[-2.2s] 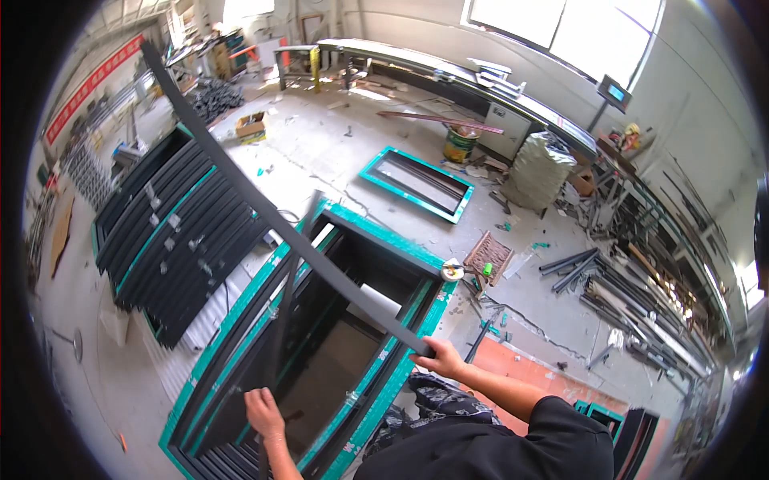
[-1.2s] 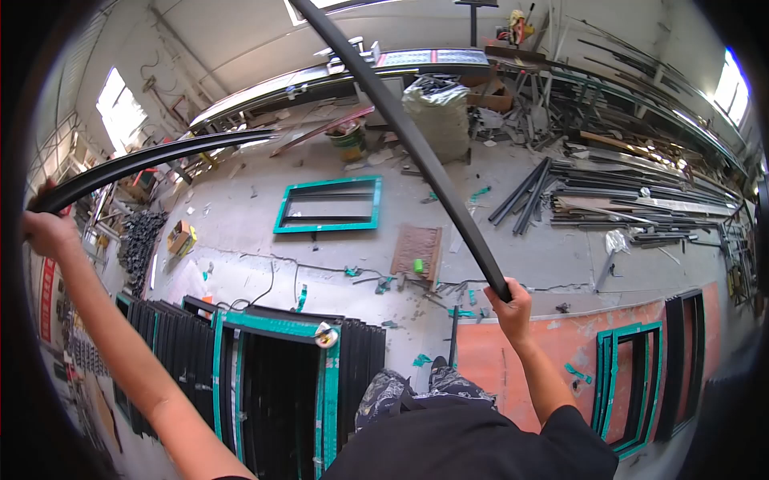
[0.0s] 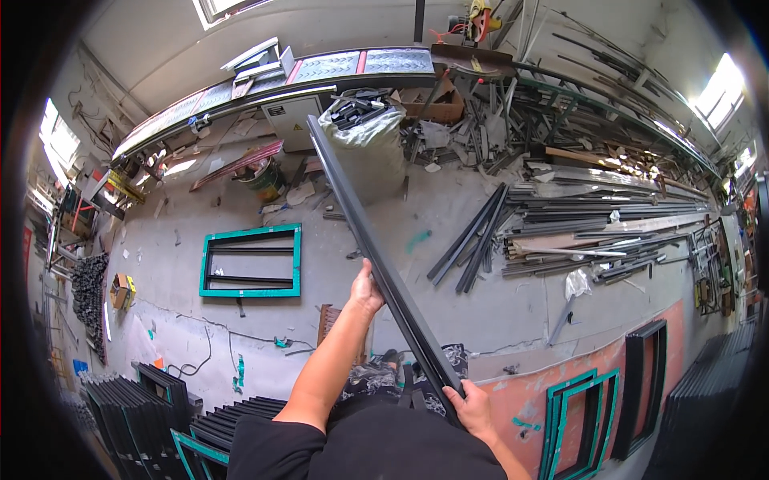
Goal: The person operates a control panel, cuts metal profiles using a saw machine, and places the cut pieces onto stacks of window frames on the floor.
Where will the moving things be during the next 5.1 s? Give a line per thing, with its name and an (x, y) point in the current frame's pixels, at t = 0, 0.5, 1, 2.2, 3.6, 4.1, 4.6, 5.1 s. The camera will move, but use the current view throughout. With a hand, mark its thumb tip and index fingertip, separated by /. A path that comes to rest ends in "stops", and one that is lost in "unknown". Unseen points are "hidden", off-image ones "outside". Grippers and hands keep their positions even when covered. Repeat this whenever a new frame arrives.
long dark metal profile: (375, 258) (403, 198) (378, 179) (323, 127) hidden hidden hidden hidden
long dark metal profile: (370, 266) (399, 202) (378, 182) (324, 129) hidden hidden hidden hidden
left hand: (363, 258)/(385, 263) (387, 203)/(404, 203) (366, 176)/(370, 184) (367, 265)/(371, 260) (420, 112)/(422, 118) (389, 99)/(396, 111) (383, 107)/(392, 117) (383, 106)/(392, 116)
right hand: (445, 389)/(456, 389) (500, 294)/(509, 290) (500, 228)/(492, 210) (337, 118)/(339, 120) (449, 79)/(451, 83) outside outside outside

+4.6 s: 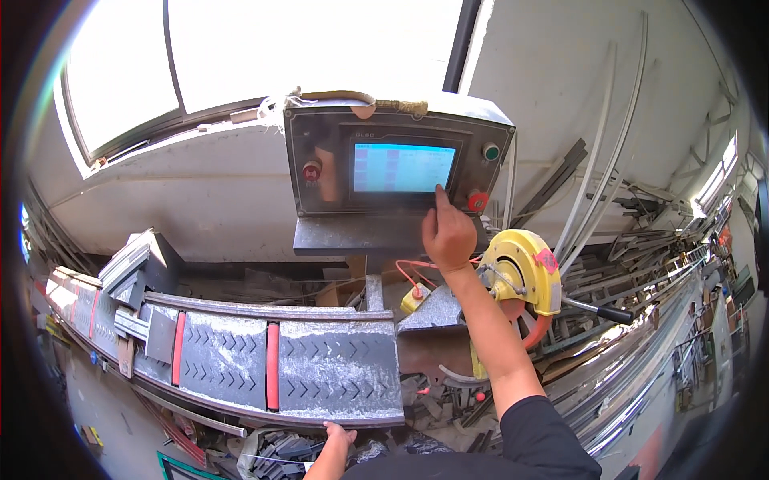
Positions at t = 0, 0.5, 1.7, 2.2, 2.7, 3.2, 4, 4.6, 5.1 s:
left hand: (323, 418)/(339, 421) (322, 416)/(338, 419) (321, 418)/(338, 423) (322, 419)/(339, 424) (322, 418)/(338, 424) (321, 419)/(338, 425) (310, 416)/(329, 425) (376, 432)/(380, 438) (398, 423)/(396, 429)
right hand: (433, 209)/(440, 184) (394, 215)/(386, 194) (389, 201)/(383, 171) (390, 203)/(383, 176) (430, 215)/(420, 197) (430, 209)/(427, 191) (426, 422)/(429, 421) (530, 327)/(532, 319) (516, 346)/(520, 335)

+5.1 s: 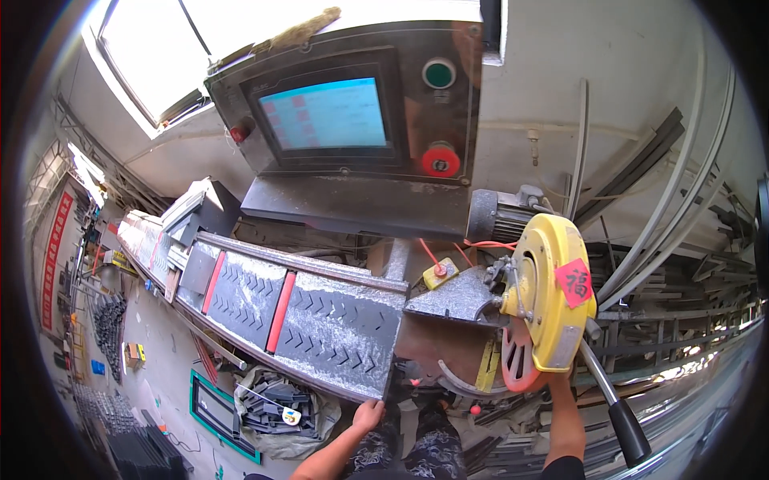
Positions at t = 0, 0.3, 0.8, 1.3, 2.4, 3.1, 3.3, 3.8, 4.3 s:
dark grey metal profile strip: hidden (456, 340) (383, 329) (321, 305) (375, 308) (369, 305) (368, 305) (364, 308) (359, 303)
dark grey metal profile strip: hidden (456, 336) (384, 325) (321, 301) (376, 306) (370, 302) (369, 303) (366, 306) (359, 301)
yellow chop saw head with handle: (550, 294) (550, 294) (550, 294) (550, 294) (550, 294) (536, 327) (522, 338) stops
left hand: (382, 403)/(380, 408) (393, 357)/(389, 354) (399, 332)/(400, 326) (330, 307)/(330, 307) (404, 325)/(403, 314) (403, 320)/(398, 312) (400, 320)/(396, 311) (395, 325)/(392, 315) (395, 319)/(390, 311)
right hand: (553, 360)/(562, 349) (448, 348)/(455, 340) (446, 368)/(449, 360) (448, 336)/(445, 342) (442, 338)/(441, 334) (531, 464)/(562, 455) (506, 464)/(523, 464) (512, 466)/(535, 462) (504, 467)/(523, 466)

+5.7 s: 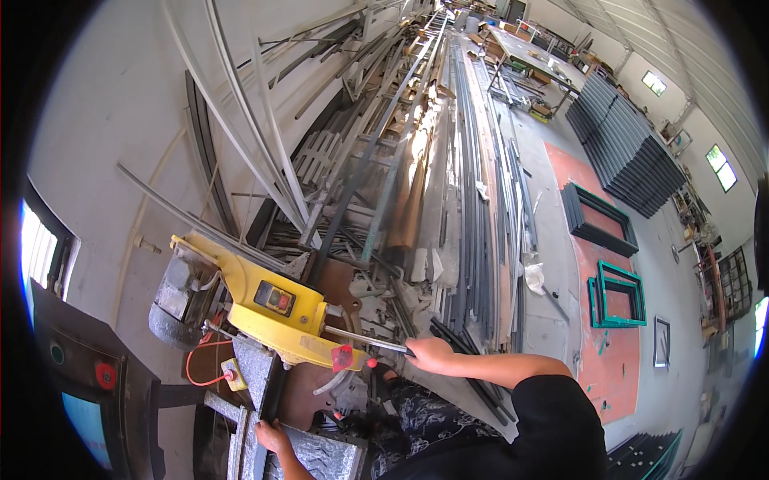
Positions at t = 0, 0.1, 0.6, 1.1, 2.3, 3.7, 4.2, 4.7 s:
yellow chop saw head with handle: (286, 326) (285, 327) (288, 326) (277, 321) (319, 301) (336, 326) stops
right hand: (407, 358)/(414, 351) (406, 358)/(413, 351) (407, 357)/(413, 350) (395, 354)/(402, 327) (419, 344)/(426, 338) (408, 345)/(418, 334) stops

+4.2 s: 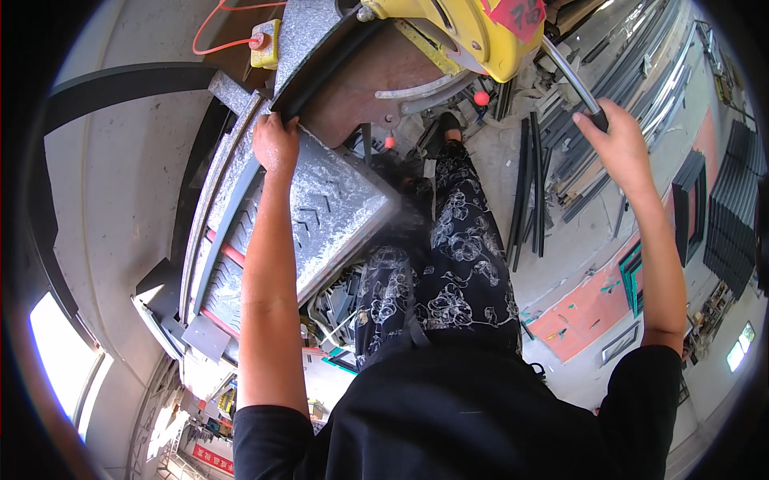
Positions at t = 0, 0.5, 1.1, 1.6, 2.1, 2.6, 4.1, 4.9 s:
dark grey metal profile strip: (252, 168) (253, 167) (253, 165) (255, 164) (256, 159) (293, 190) (434, 437) (567, 422)
dark grey metal profile strip: (250, 166) (250, 165) (250, 164) (254, 162) (257, 157) (301, 179) (416, 422) (567, 408)
yellow chop saw head with handle: (471, 24) (470, 26) (458, 11) (468, 2) outside outside hidden hidden
left hand: (294, 118)/(279, 121) (293, 118)/(278, 123) (293, 119)/(278, 124) (295, 118)/(280, 124) (299, 116)/(285, 119) (346, 159)/(339, 157) (476, 418)/(467, 414) (534, 423)/(531, 418)
right hand: (578, 117)/(592, 118) (565, 116)/(580, 117) (568, 119)/(581, 116) (598, 117)/(616, 119) (555, 111)/(570, 113) unknown

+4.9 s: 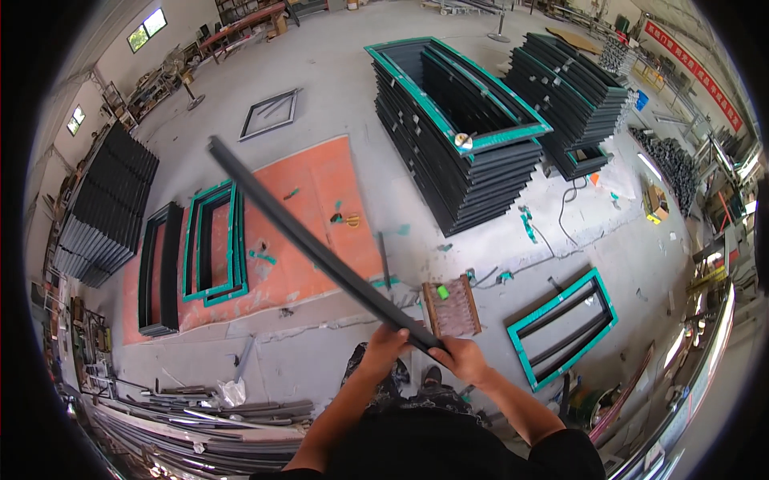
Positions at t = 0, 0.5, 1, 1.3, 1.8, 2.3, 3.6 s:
dark grey metal profile strip: (318, 252) (276, 189) (280, 63) (365, 75) (409, 66) (409, 71) (404, 92)
dark grey metal profile strip: (322, 248) (374, 116) (513, 107) (521, 112) stops
left hand: (404, 329)/(409, 321) (235, 167)/(243, 166) (287, 67)/(283, 73) (349, 81)/(346, 77) (387, 64)/(380, 64) (397, 61)/(397, 61) (401, 89)/(401, 91)
right hand: (431, 352)/(439, 349) (420, 181)/(433, 181) (505, 136)/(513, 142) (515, 136)/(522, 137) (497, 104)/(504, 100) (410, 76)/(418, 79) (417, 104)/(421, 112)

